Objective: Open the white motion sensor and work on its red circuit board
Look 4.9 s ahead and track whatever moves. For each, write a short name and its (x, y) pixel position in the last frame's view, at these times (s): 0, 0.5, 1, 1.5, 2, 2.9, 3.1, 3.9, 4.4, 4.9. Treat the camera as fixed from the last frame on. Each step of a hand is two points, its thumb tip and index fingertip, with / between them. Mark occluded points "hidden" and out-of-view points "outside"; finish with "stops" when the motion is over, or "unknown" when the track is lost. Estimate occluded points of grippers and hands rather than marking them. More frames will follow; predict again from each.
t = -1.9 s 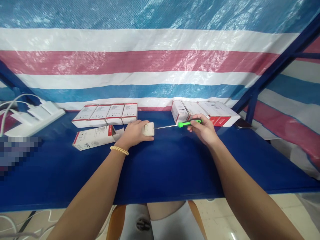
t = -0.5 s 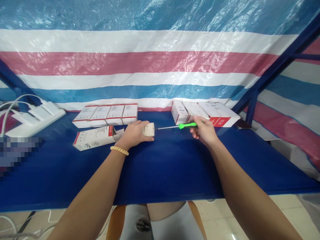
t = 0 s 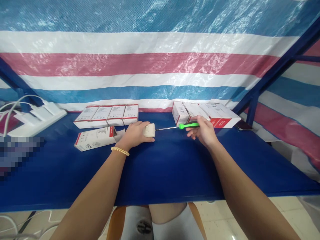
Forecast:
green and black screwdriver: (185, 126) (184, 124) (191, 124) (185, 126) (183, 129) (186, 130) stops
white motion sensor cover: (149, 129) (149, 130) (149, 130) (149, 130) (149, 125) (152, 129) (156, 133) (160, 137) (164, 141) (165, 142)
sensor base with red circuit board: (150, 135) (149, 135) (150, 136) (150, 136) (151, 130) (153, 134) (157, 140) (161, 142) (164, 146) (165, 148)
left hand: (154, 139)/(149, 125) (154, 139)/(150, 125) (154, 139)/(150, 124) (154, 139)/(149, 122) (157, 133)/(148, 118) (159, 138)/(152, 122) (162, 145)/(157, 127) (160, 140)/(159, 133) (160, 151)/(164, 136) (160, 153)/(163, 135)
right hand: (194, 115)/(192, 119) (191, 123)/(193, 117) (196, 117)/(202, 117) (186, 129)/(192, 125) (180, 131)/(177, 128) (173, 131)/(172, 134) (174, 126)/(173, 128) (166, 144)/(161, 133) (165, 150)/(160, 134) (165, 152)/(161, 131)

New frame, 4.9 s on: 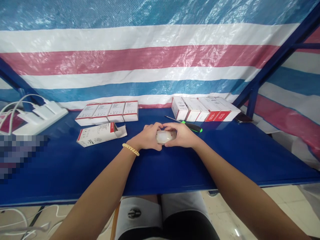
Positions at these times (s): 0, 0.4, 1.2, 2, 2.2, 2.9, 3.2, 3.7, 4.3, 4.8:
white motion sensor cover: (165, 136) (166, 134) (167, 126) (165, 126) (163, 127) (165, 124) (144, 116) (140, 122) stops
left hand: (161, 147)/(163, 130) (162, 146)/(164, 131) (155, 115)/(156, 120) (160, 127)/(159, 123) (158, 127)/(157, 128) (162, 132)/(160, 118) (143, 124)/(139, 113) (140, 129)/(139, 116) (158, 139)/(159, 134) (162, 147)/(161, 135)
right hand: (165, 145)/(160, 126) (165, 142)/(163, 130) (173, 117)/(176, 125) (171, 127)/(170, 123) (170, 128)/(168, 123) (170, 123)/(169, 121) (171, 123)/(171, 123) (167, 146)/(163, 129) (168, 147)/(163, 133) (174, 147)/(169, 133)

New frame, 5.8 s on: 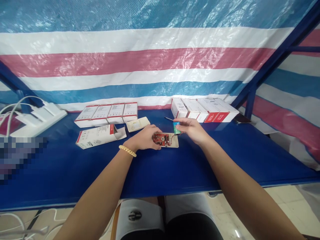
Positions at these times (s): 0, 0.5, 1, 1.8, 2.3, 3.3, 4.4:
green and black screwdriver: (186, 125) (186, 125) (186, 125) (186, 125) (186, 125) (199, 114) (191, 119)
sensor base with red circuit board: (166, 140) (165, 139) (166, 141) (164, 140) (163, 141) (170, 147) (168, 144)
green and blue battery: (177, 128) (179, 139) (173, 131) (172, 139) (172, 142) (161, 145) (160, 141)
left hand: (161, 148)/(163, 136) (164, 148)/(161, 137) (163, 149)/(162, 137) (161, 149)/(159, 137) (158, 149)/(161, 136) (167, 157)/(169, 140) (166, 151)/(167, 143)
right hand: (174, 127)/(172, 121) (179, 139)/(175, 131) (173, 131)/(173, 123) (169, 135)/(171, 133) (170, 140)/(169, 139) (207, 104)/(208, 107) (200, 108)/(199, 96)

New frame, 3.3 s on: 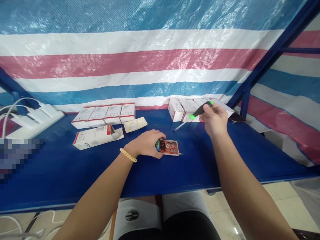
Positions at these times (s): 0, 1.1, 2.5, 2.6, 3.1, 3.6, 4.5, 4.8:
green and black screwdriver: (195, 114) (187, 119) (171, 113) stops
sensor base with red circuit board: (167, 147) (165, 144) (161, 137) stops
green and blue battery: (158, 145) (157, 141) (152, 136) stops
left hand: (164, 157)/(166, 140) (163, 151)/(164, 143) (159, 144)/(160, 134) (159, 144)/(159, 135) (160, 144)/(159, 136) stops
right hand: (202, 104)/(204, 107) (195, 108)/(194, 97) (181, 96)/(174, 94) (174, 99)/(172, 94) (175, 100)/(173, 94) unknown

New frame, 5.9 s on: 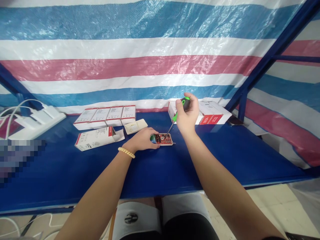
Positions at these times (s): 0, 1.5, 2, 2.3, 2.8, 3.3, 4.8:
left hand: (160, 146)/(160, 139) (160, 146)/(160, 136) (160, 146)/(160, 136) (161, 146)/(160, 137) (160, 146)/(160, 137) (160, 146)/(160, 136) (163, 147)/(167, 136)
right hand: (179, 100)/(182, 93) (179, 102)/(183, 92) (172, 104)/(176, 93) (174, 103)/(175, 91) (180, 101)/(179, 93) (178, 102)/(177, 91) (172, 107)/(180, 91)

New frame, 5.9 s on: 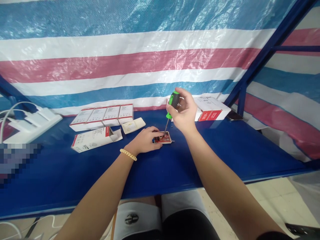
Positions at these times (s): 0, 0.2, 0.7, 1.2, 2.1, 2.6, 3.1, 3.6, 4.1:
green and black screwdriver: (170, 111) (170, 111) (170, 111) (172, 111) (170, 112) (174, 113) (173, 131) (172, 128) (172, 128)
left hand: (161, 144)/(165, 135) (162, 145)/(165, 135) (162, 144)/(165, 135) (162, 144)/(166, 134) (163, 142)/(165, 135) (162, 138)/(162, 141) (159, 133)/(159, 136) (158, 131)/(157, 134) (158, 130)/(157, 133)
right hand: (166, 105)/(174, 88) (167, 105)/(174, 89) (165, 107)/(172, 89) (167, 105)/(176, 89) (166, 105)/(173, 90) (167, 114)/(167, 107) (165, 134)/(166, 130) (162, 129)/(162, 123) (162, 129)/(163, 124)

